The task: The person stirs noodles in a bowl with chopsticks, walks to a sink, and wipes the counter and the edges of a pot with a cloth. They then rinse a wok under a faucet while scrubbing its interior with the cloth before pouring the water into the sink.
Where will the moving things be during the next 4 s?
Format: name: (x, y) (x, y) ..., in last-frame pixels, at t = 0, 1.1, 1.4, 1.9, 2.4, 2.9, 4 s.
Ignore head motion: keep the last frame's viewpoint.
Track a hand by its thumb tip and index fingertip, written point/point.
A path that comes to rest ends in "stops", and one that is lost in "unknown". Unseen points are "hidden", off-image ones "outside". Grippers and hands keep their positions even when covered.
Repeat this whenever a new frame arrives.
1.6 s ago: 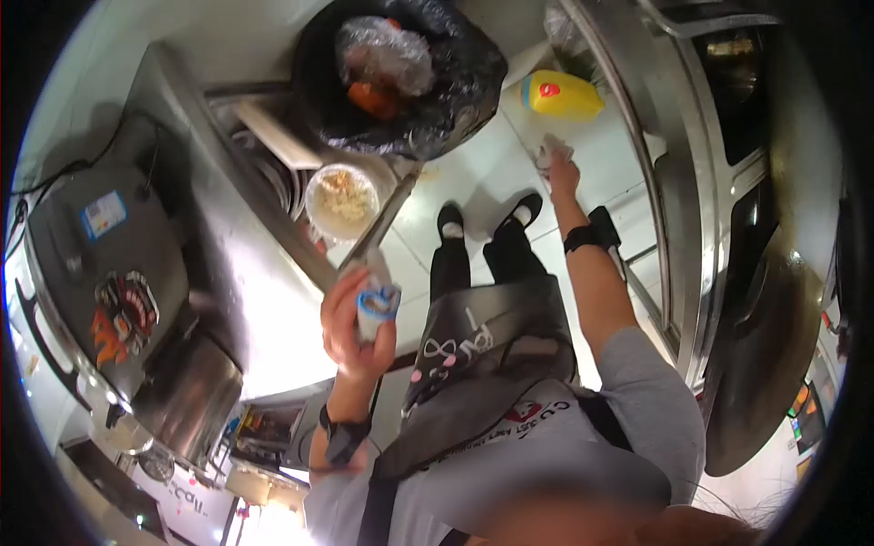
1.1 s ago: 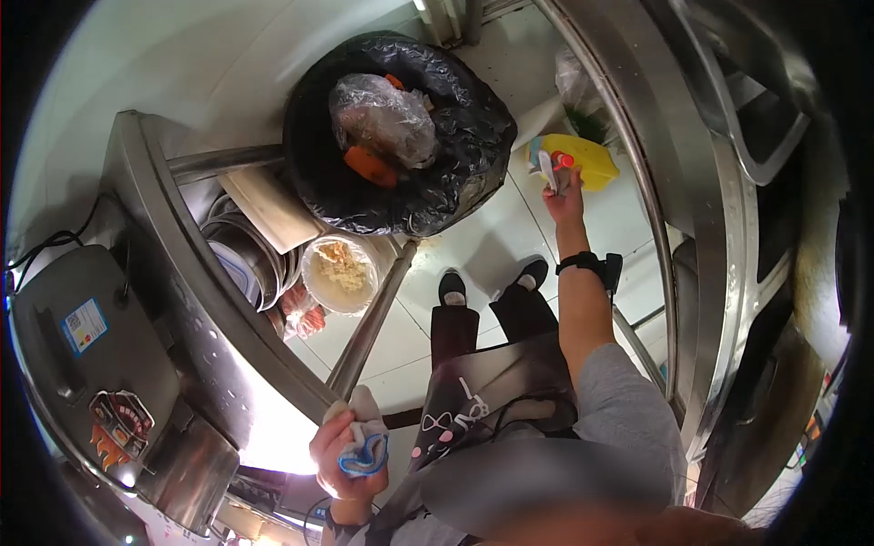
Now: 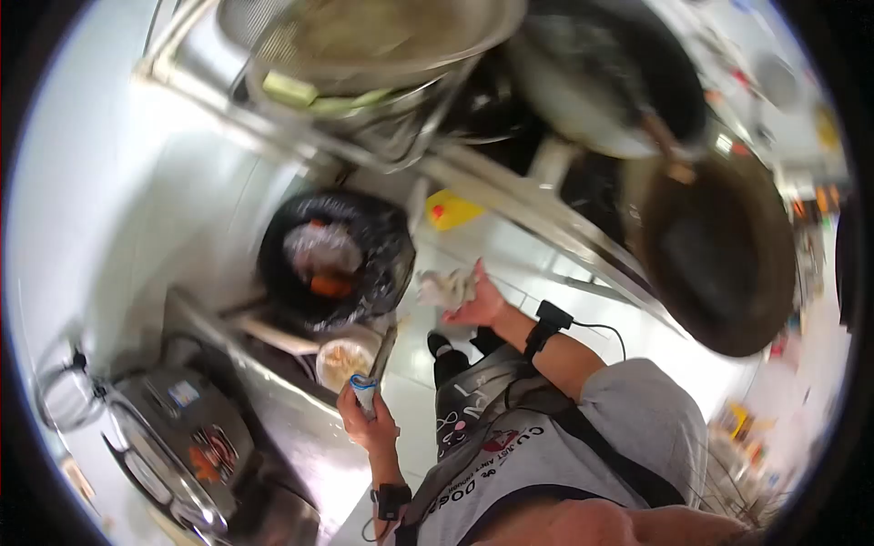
white work glove with blue cuff: (363, 393) (562, 211) stops
off-white scrubbing glove: (445, 288) (614, 191) (667, 175) (620, 200) (707, 223) (715, 210) (611, 174)
metal spatula with wooden handle: (647, 120) (647, 120) (646, 92) (657, 104) (700, 144) (716, 233) (623, 179)
left hand: (374, 398)/(356, 389) (673, 174)/(647, 131) (642, 147)/(626, 118) (660, 153)/(650, 169) (657, 277)/(643, 226) (691, 276)/(676, 285) (572, 195)/(564, 180)
right hand: (468, 272)/(440, 288) (617, 201)/(616, 190) (653, 182)/(657, 166) (627, 208)/(626, 195) (711, 226)/(710, 216) (720, 204)/(721, 189) (612, 202)/(605, 171)

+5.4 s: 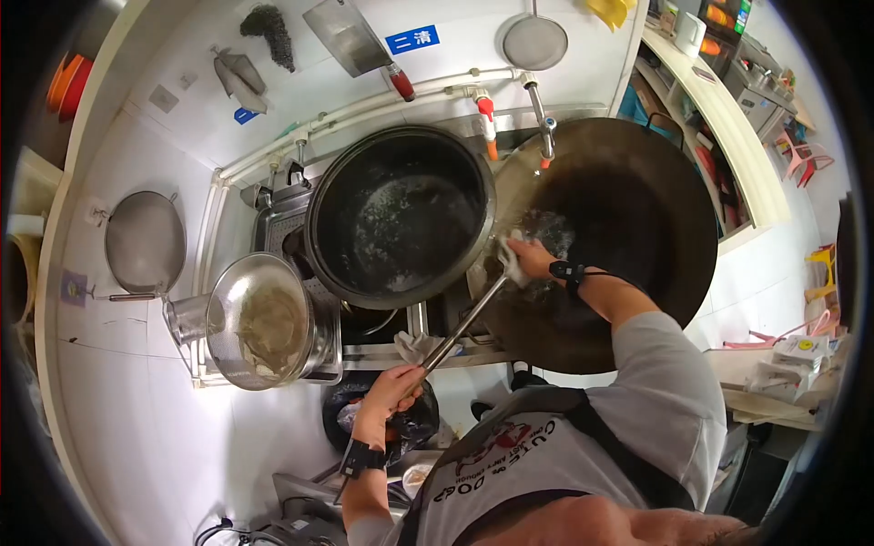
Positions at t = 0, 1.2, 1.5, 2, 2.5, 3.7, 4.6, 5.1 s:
white work glove with blue cuff: (417, 348) (417, 348) (417, 348) (417, 348) (417, 348) (417, 348) (466, 325) (475, 336)
off-white scrubbing glove: (511, 261) (537, 236) (529, 236) (506, 305) (576, 283) (582, 194) (626, 310) (545, 233)
metal spatula with wooden handle: (471, 314) (487, 290) (504, 289) (526, 261) (461, 302) (386, 264) stops
left hand: (419, 369)/(427, 374) (447, 364)/(441, 358) (467, 368)/(460, 361) (481, 356)/(471, 345) (385, 434)/(387, 432) (435, 363)/(421, 342) (457, 316)/(468, 314) (469, 331)/(475, 330)
right hand: (521, 260)/(504, 245) (537, 223)/(531, 232) (531, 215)/(530, 228) (503, 286)/(514, 287) (594, 271)/(591, 267) (565, 212)/(569, 194) (616, 308)/(622, 289) (544, 258)/(539, 243)

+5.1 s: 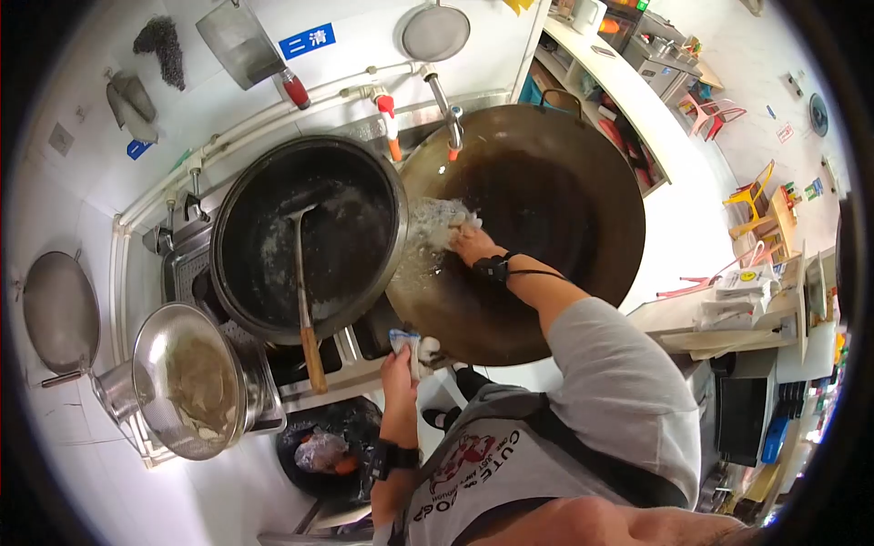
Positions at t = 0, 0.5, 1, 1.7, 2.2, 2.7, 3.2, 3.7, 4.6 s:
white work glove with blue cuff: (412, 348) (414, 351) (411, 350) (413, 349) (411, 351) (410, 346) (414, 348) (404, 422) (403, 380)
off-white scrubbing glove: (460, 227) (595, 225) (466, 210) (570, 145) (424, 209) (570, 164) (521, 313) (475, 278) (475, 278)
left hand: (405, 344)/(411, 341) (404, 344)/(409, 344) (405, 344)/(409, 346) (402, 342)/(406, 343) (402, 343)/(407, 343) (402, 339)/(406, 341) (403, 347)/(409, 346) (397, 427)/(399, 412) (395, 388)/(391, 375)
right hand: (463, 252)/(456, 238) (583, 241)/(573, 225) (468, 236)/(467, 227) (564, 173)/(567, 152) (440, 227)/(431, 215) (573, 190)/(574, 180) (532, 337)/(526, 331) (598, 260)/(576, 226) (491, 246)/(487, 236)

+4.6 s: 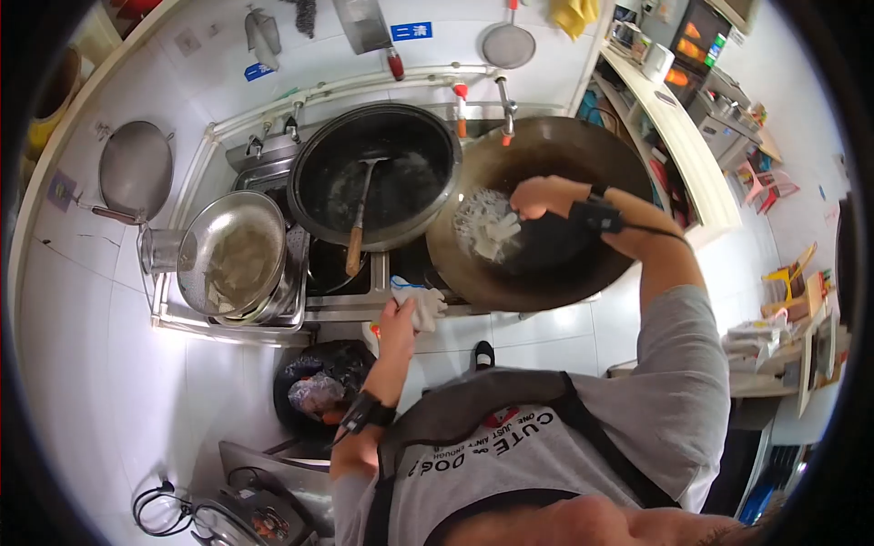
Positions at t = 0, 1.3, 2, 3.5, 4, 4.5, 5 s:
white work glove with blue cuff: (419, 303) (434, 287) (435, 287) (431, 289) (429, 287) (434, 282) (427, 270)
off-white scrubbing glove: (497, 235) (534, 162) (578, 264) (487, 137) (464, 175) (508, 219) (549, 240)
left hand: (410, 302)/(410, 294) (428, 277)/(430, 281) stops
right hand: (520, 214)/(519, 208) (516, 173)/(520, 157) (581, 282)/(578, 279) (487, 164)/(480, 146) (464, 200)/(454, 187) (512, 243)/(503, 231) (543, 248)/(537, 241)

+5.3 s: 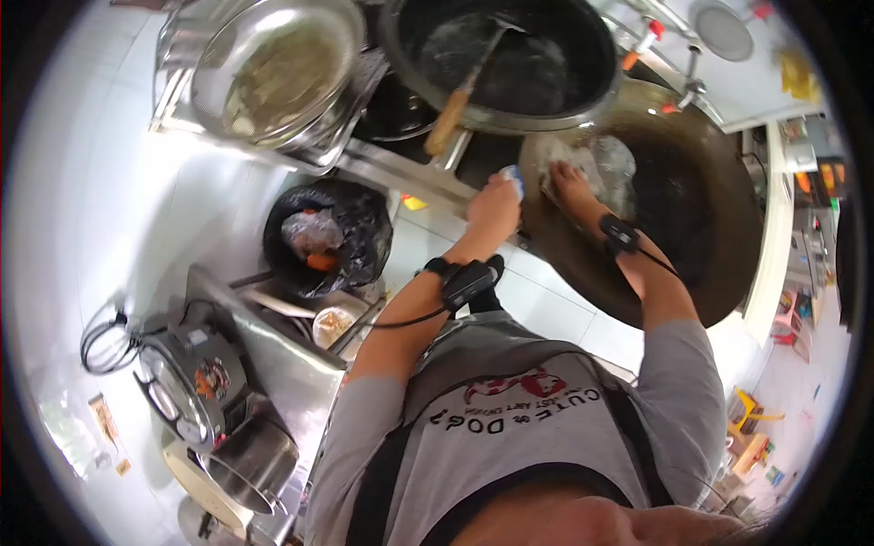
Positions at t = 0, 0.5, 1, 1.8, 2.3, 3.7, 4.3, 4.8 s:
off-white scrubbing glove: (560, 164) (560, 205) (632, 305) (686, 121) (622, 164) (642, 161) (548, 147) (712, 142)
left hand: (512, 199)/(506, 192) (507, 190)/(496, 184) (514, 180)/(500, 180) stops
right hand: (565, 192)/(556, 167) (558, 204)/(554, 195) (636, 316)/(640, 315) (660, 136)/(666, 127) (612, 177)/(613, 168) (631, 187)/(629, 171) (545, 162)/(540, 142) (700, 158)/(710, 143)

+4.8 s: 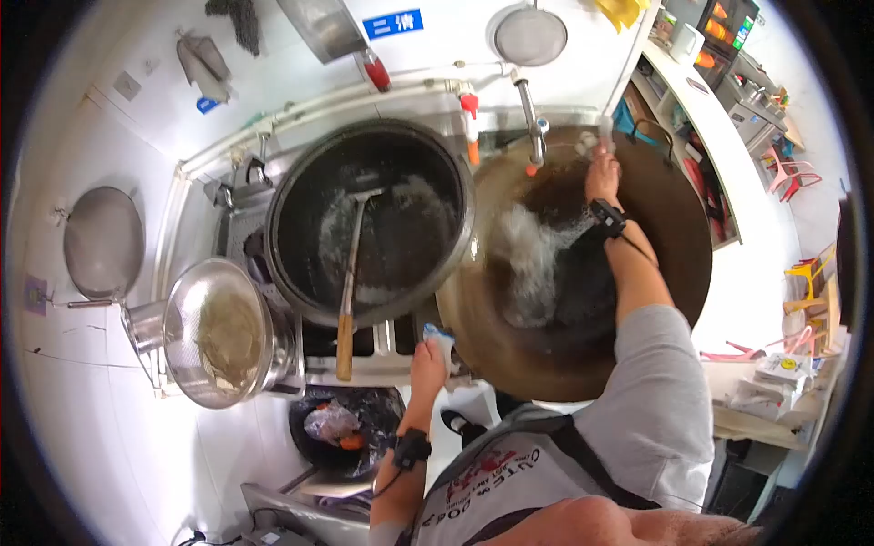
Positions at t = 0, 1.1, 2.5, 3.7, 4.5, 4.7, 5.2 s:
white work glove with blue cuff: (440, 343) (440, 342) (440, 341) (445, 314) (463, 324) (468, 326) (440, 331)
off-white scrubbing glove: (598, 143) (675, 263) (624, 218) (699, 134) (737, 74) (724, 101) (677, 125)
large two-handled wok: (575, 263) (575, 273) (576, 263) (594, 268) (630, 280) (611, 285) (576, 269)
left hand: (433, 340)/(430, 347) (433, 335)/(433, 341) (432, 333)/(426, 342) (440, 312)/(437, 317) (460, 333)/(459, 337) (460, 327)/(461, 326) (435, 330)/(437, 337)
right hand: (598, 168)/(597, 146) (691, 286)/(686, 273) (612, 214)/(616, 209) (694, 110)/(696, 122) (714, 50)/(716, 62) (705, 83)/(705, 88) (669, 114)/(671, 108)

